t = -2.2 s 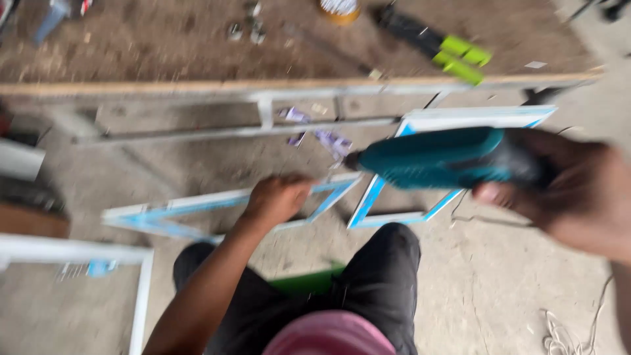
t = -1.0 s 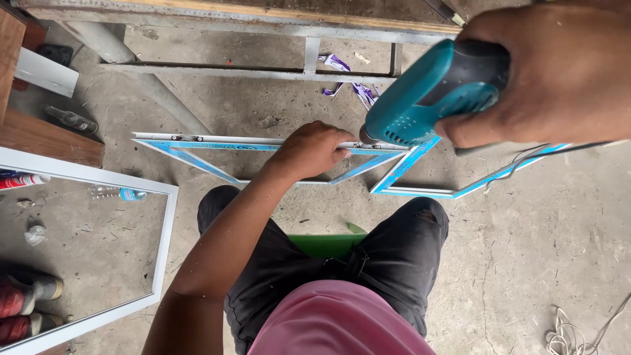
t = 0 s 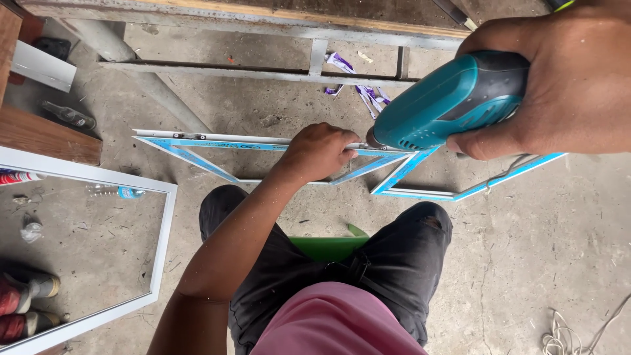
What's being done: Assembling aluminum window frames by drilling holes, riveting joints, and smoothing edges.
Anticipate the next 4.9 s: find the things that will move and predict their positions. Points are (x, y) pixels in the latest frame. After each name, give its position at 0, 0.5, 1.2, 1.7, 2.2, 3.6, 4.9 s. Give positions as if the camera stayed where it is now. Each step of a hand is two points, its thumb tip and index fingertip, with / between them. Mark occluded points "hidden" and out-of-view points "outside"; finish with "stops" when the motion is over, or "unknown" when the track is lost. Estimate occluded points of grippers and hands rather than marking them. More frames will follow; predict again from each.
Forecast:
teal electric drill: (449, 101) (450, 124) (477, 145) (482, 153) (466, 150) outside hidden
green-handled rivet gun: outside outside outside outside outside outside (428, 182)
aluminum window frame with blue film: (268, 153) (273, 157) (273, 162) (271, 161) (276, 165) (270, 150) (264, 141)
left hand: (356, 157)/(357, 143) (354, 163)/(357, 147) (354, 165)/(355, 150) (354, 167)/(355, 153) (354, 172)/(357, 157) (347, 157)/(368, 151) (339, 151)/(346, 147)
right hand: (457, 151)/(473, 66) (464, 165)/(469, 80) (468, 184)/(479, 109) (466, 182)/(470, 108) (476, 186)/(495, 130) outside (411, 200)/(414, 203)

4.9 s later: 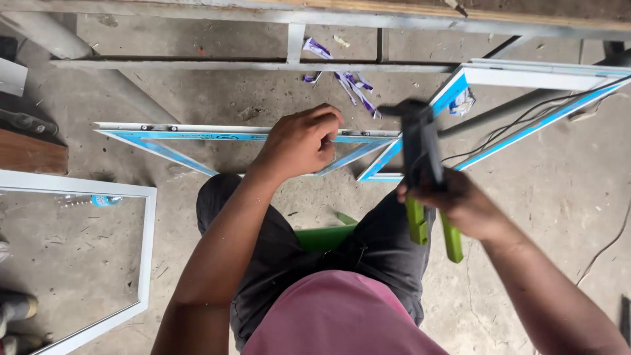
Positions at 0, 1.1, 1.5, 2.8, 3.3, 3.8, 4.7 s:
green-handled rivet gun: (426, 177) (403, 189) (393, 201) (410, 202) (409, 209) (397, 190) (411, 208)
aluminum window frame with blue film: (246, 140) (230, 155) (236, 144) (233, 149) (236, 153) (236, 154) (239, 158)
left hand: (326, 144)/(333, 140) (355, 141)/(377, 108) (365, 133)/(378, 115) (370, 137)/(367, 133) (371, 142)/(367, 143) (369, 136)/(367, 139) (369, 143)/(364, 140)
right hand: (403, 191)/(406, 193) (401, 188)/(415, 200) (399, 199)/(399, 199) (429, 224)/(438, 228) (414, 237)/(418, 239) (405, 227)/(412, 236) (423, 225)/(433, 228)

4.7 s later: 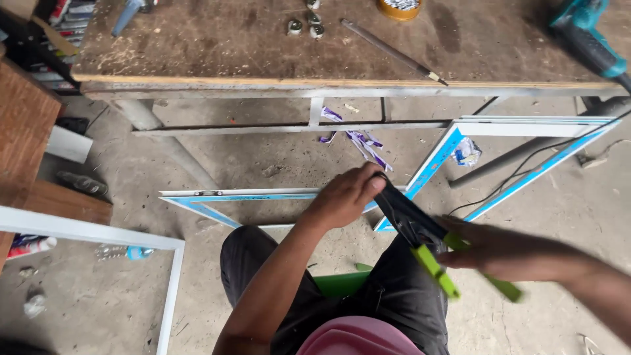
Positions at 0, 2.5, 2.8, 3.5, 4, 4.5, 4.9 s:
green-handled rivet gun: (424, 237) (492, 64) stops
aluminum window frame with blue film: (276, 201) hidden (120, 256) stops
aluminum window frame with blue film: (498, 158) (498, 158) (498, 158) (522, 163) (492, 189) (332, 197) (295, 197)
right hand: (439, 257)/(448, 260) (464, 290)/(482, 289) (435, 250)/(442, 254) (493, 153)/(525, 126) (463, 186)/(476, 169) (348, 193)/(353, 175) (358, 188)/(365, 177)

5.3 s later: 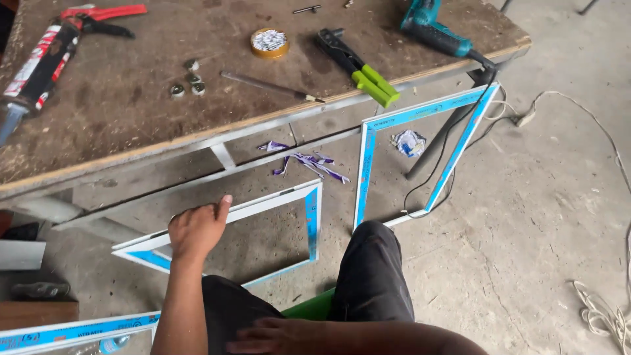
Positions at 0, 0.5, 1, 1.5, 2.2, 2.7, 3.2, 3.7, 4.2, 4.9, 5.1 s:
aluminum window frame with blue film: (232, 232) (234, 235) (245, 240) (258, 250) (250, 236) (242, 242) (239, 236) (244, 242) (273, 258) (265, 289) (282, 280)
long metal file: (272, 88) (272, 88) (272, 88) (272, 88) (272, 88) (272, 88) (272, 88) (296, 94) (408, 165) (357, 228) (368, 233)
left hand: (225, 196)/(219, 215) (225, 199)/(222, 215) (251, 197)/(245, 200) (260, 199)/(244, 205) (255, 198)/(245, 198) (259, 204)/(247, 201) (252, 195)/(242, 196) (266, 220)/(253, 212) (287, 253)/(276, 254) (316, 283)/(309, 268) (324, 262)/(320, 254)
right hand: outside/(252, 348) (358, 264)/(354, 251) (280, 114)/(275, 102) (203, 86)/(198, 83) (334, 240)/(323, 248) (315, 258)/(313, 273) (333, 173)/(338, 173) (311, 104)/(308, 107) (451, 133)/(440, 127) (412, 224)/(385, 237) (424, 246)/(388, 229)

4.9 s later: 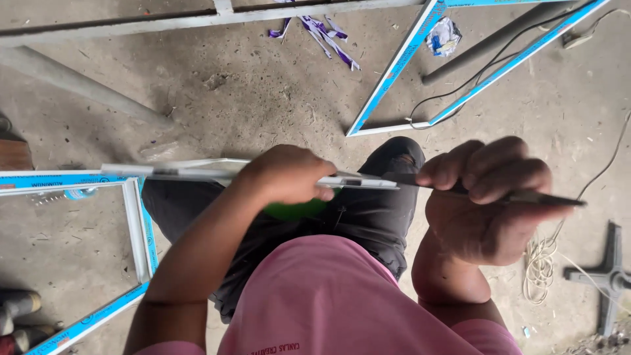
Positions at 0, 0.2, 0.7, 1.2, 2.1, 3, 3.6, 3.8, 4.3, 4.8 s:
aluminum window frame with blue film: (251, 176) (267, 170) (269, 178) (268, 176) (274, 176) (250, 161) (237, 135) stops
long metal file: (473, 189) (491, 206) (456, 174) (411, 174) (442, 174) (410, 138) (379, 65) (382, 63) (379, 60) (377, 57)
left hand: (327, 197)/(320, 178) (342, 177)/(336, 165) (354, 187)/(345, 181) (356, 185)/(352, 176) (357, 185)/(349, 181) (330, 149)/(328, 146) (321, 124)/(317, 128) (320, 123)/(316, 127) (322, 121)/(314, 127) (322, 118)/(316, 126)
right hand: (563, 203)/(486, 198) (568, 240)/(500, 191) (547, 202)/(474, 181) (492, 193)/(435, 177) (503, 178)/(445, 164) (484, 120)/(416, 112) (433, 61)/(383, 69) (455, 50)/(397, 63) (448, 57)/(398, 68) (443, 51)/(394, 65)

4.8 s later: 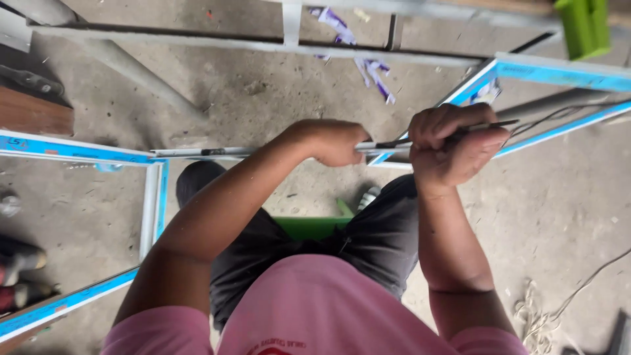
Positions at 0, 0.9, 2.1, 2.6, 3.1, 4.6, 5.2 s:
aluminum window frame with blue film: (278, 151) (282, 148) (279, 149) (280, 147) (286, 152) (284, 158) (290, 160)
long metal file: (444, 133) (442, 136) (439, 138) (445, 131) (453, 131) (476, 161) (458, 155)
left hand: (362, 155)/(354, 160) (363, 162)/(357, 160) (359, 156)/(351, 159) (359, 158)/(355, 152) (361, 157)/(350, 156) (360, 169)/(349, 168) (365, 172)/(352, 173)
right hand: (506, 135)/(450, 132) (506, 147)/(445, 138) (511, 149)/(451, 137) (522, 134)/(460, 123) (519, 135)/(457, 129) (522, 168)/(461, 158) (523, 172)/(458, 161)

